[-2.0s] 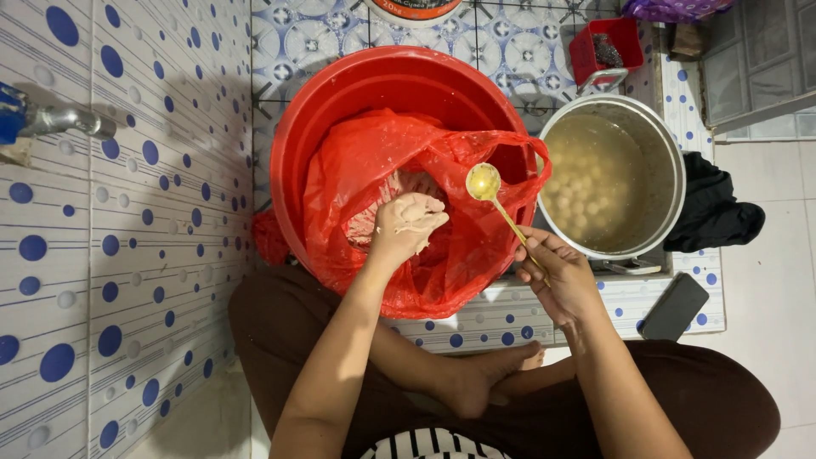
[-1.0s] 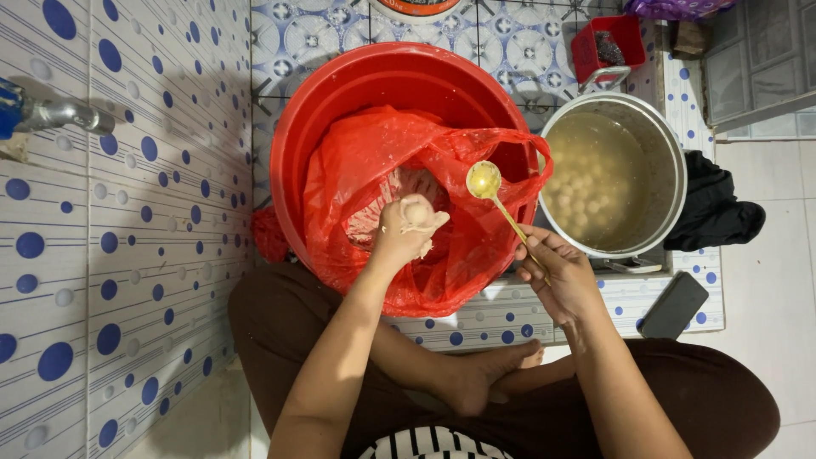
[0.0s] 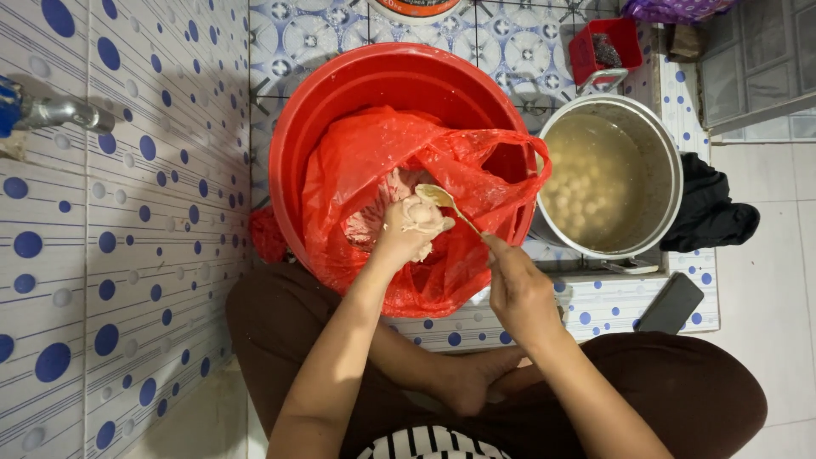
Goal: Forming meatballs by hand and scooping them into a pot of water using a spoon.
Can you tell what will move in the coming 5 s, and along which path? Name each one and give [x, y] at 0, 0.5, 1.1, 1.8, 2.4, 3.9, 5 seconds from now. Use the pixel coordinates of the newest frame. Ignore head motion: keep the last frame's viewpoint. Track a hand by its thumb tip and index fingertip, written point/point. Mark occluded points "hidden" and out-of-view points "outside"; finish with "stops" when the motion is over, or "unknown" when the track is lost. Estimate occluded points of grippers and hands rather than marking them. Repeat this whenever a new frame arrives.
gold long-handled spoon: [458, 213] [452, 222] [458, 236] [607, 242] [542, 225] [454, 270] [509, 236]
small pale meatball: [418, 213] [417, 213] [437, 221] [595, 223] hidden hidden hidden
left hand: [446, 217]/[432, 208] [440, 215]/[421, 219] [428, 222]/[426, 224] [426, 217]/[420, 226] [431, 211]/[412, 221] [455, 230]/[450, 233] [435, 218]/[433, 212]
right hand: [495, 255]/[483, 236] [481, 261]/[468, 241] [491, 264]/[479, 255] [619, 268]/[614, 260] [566, 261]/[557, 253] [478, 295]/[468, 285] [544, 270]/[531, 258]

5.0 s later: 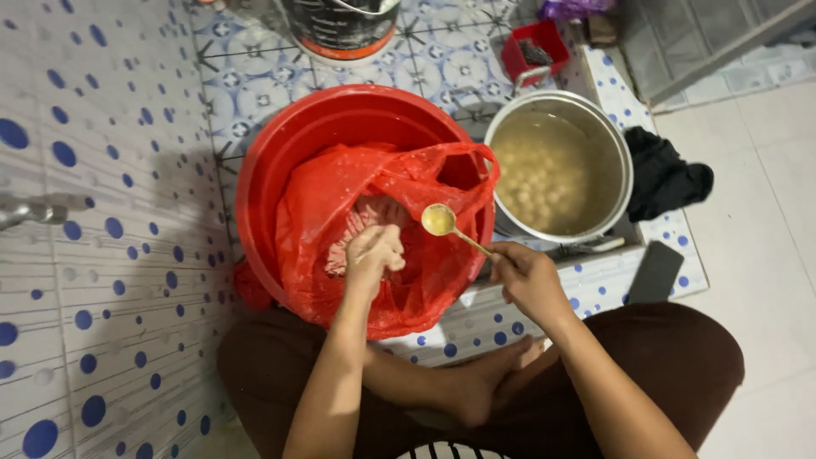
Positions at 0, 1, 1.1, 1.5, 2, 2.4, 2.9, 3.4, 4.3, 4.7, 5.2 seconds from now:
gold long-handled spoon: [462, 236] [448, 223] [448, 223] [451, 222] [444, 225] [443, 224] [426, 226] [410, 233] [425, 253] [534, 204] [546, 216]
small pale meatball: hidden hidden [378, 233] [379, 233] [378, 240] [381, 241] [382, 239] [383, 242] [401, 243] [521, 185] hidden
left hand: [397, 236]/[394, 231] [407, 233]/[399, 223] [407, 234]/[399, 226] [408, 236]/[391, 239] [403, 238]/[398, 230] [411, 243]/[394, 244] [413, 238]/[400, 227] [409, 242]/[400, 250] [399, 239]/[394, 243] [401, 241]/[392, 246] [391, 257]/[391, 252]
right hand: [499, 259]/[487, 251] [485, 244]/[476, 237] [485, 244]/[475, 236] [487, 245]/[477, 236] [482, 247]/[471, 238] [481, 247]/[471, 238] [467, 254]/[454, 242] [450, 264]/[437, 251] [465, 269]/[454, 264] [556, 230]/[550, 223] [554, 238]/[550, 231]

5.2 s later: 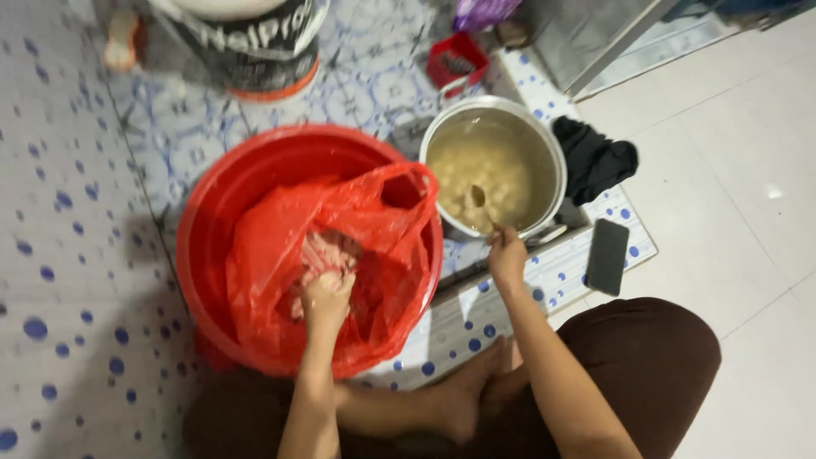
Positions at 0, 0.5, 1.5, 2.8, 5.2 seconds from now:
gold long-handled spoon: [486, 213] [444, 221] [382, 282] [349, 314] [270, 360]
handful of pale meat paste: [331, 283] [336, 282] [345, 270] [318, 272] [316, 261]
left hand: [346, 286]/[344, 280] [346, 265]/[334, 279] [332, 231]/[325, 251] [276, 250]/[304, 246] [347, 251]/[331, 255]
right hand: [497, 233]/[493, 227] [465, 269]/[458, 246] [410, 311]/[393, 299] [400, 336]/[377, 324] [346, 412]/[347, 436]

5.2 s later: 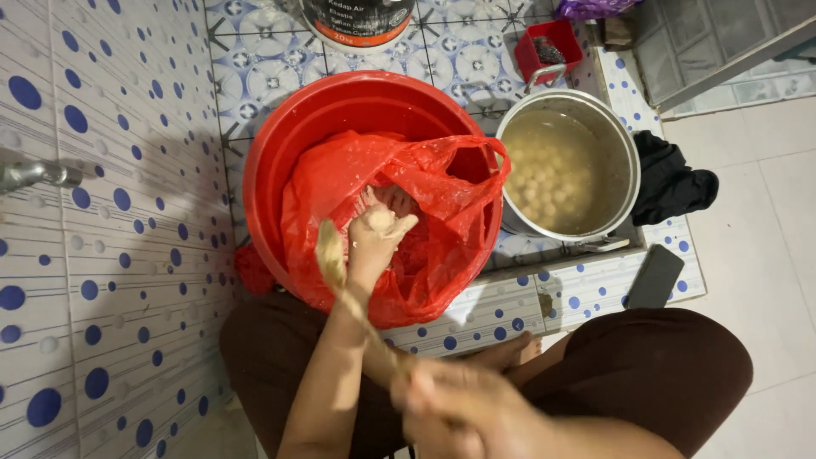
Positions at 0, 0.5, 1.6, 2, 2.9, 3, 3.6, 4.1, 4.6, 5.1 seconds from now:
gold long-handled spoon: [354, 309] [476, 201] [468, 198] [470, 199] [458, 197] [443, 203] [412, 211] [429, 231] [567, 154] [576, 149]
small pale meatball: [380, 219] hidden [382, 221] hidden hidden hidden [381, 222] [402, 219] [553, 133] hidden
left hand: [412, 221]/[394, 221] [415, 219]/[404, 204] [414, 222]/[401, 223] [404, 210]/[400, 230] [411, 213]/[402, 227] [410, 211]/[407, 216] [414, 223]/[402, 224] [401, 226]/[399, 226] [407, 225]/[398, 234] [407, 222]/[397, 235]
right hand: [422, 379]/[417, 402] [500, 240]/[490, 246] [487, 235]/[477, 248] [486, 235]/[477, 247] [479, 235]/[467, 247] [478, 235]/[465, 240] [451, 242]/[441, 232] [462, 257]/[452, 253] [584, 179]/[577, 179] [587, 173]/[582, 166]

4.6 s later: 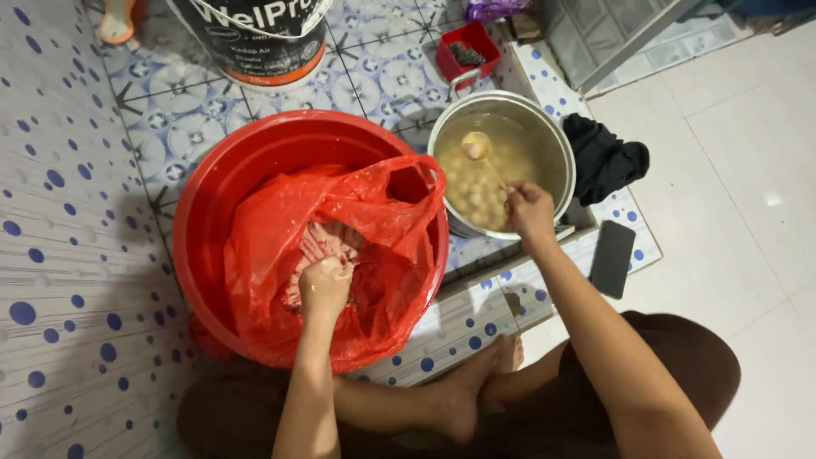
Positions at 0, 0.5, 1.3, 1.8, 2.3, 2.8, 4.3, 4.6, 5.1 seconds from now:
gold long-handled spoon: [491, 167] [501, 158] [366, 308] [355, 309] [333, 329] [343, 304] [406, 285] stops
handful of pale meat paste: [331, 269] [330, 268] [325, 286] [328, 278] [327, 281] [328, 275] [318, 277] [308, 287] [320, 281]
left hand: [349, 267]/[342, 278] [348, 264]/[340, 280] [350, 274]/[334, 266] [306, 258]/[324, 260] [284, 259]/[314, 266] [295, 255]/[317, 270] [347, 272]/[336, 262] [331, 268]/[318, 285] [347, 270]/[338, 263]
right hand: [511, 188]/[506, 188] [516, 179]/[510, 173] [398, 321]/[390, 317] [389, 327]/[381, 319] [392, 359]/[368, 340] [390, 327]/[362, 310] [439, 312]/[427, 301] stops

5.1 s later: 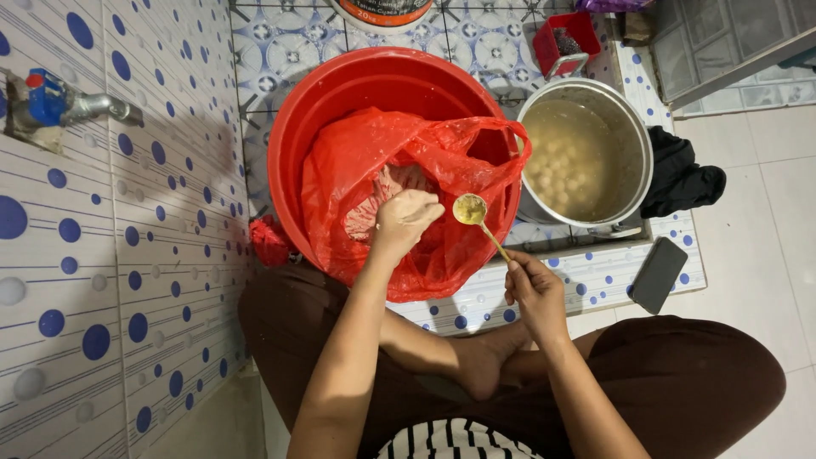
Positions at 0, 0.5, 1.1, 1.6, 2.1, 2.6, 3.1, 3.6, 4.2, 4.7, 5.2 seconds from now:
gold long-handled spoon: [487, 232] [486, 230] [480, 224] [476, 218] [453, 214] [442, 221] [450, 239] [597, 171] [609, 170] [662, 139] [686, 158]
handful of pale meat paste: [412, 209] [411, 214] [411, 214] [407, 215] [416, 222] [413, 222] [408, 228] [407, 228] [410, 227] [395, 231] [374, 213]
small pale meatball: [408, 209] [414, 212] [413, 211] [414, 214] [414, 216] [409, 215] [429, 224] [586, 151] hidden hidden hidden
left hand: [441, 204]/[433, 196] [443, 214]/[420, 220] [442, 219]/[429, 214] [431, 204]/[426, 223] [438, 225]/[427, 218] [433, 223]/[423, 222] [420, 225]/[418, 225] [419, 230]/[415, 232] [422, 229]/[416, 234] [420, 246]/[409, 232] [379, 215]/[373, 207]
right hand: [514, 263]/[505, 251] [513, 261]/[504, 250] [508, 255]/[499, 244] [505, 251]/[495, 240] [486, 247]/[474, 231] [473, 254]/[462, 240] [483, 265]/[473, 258] [608, 198]/[600, 194] [616, 195]/[615, 188] [699, 175]/[677, 169] [711, 203]/[688, 195]

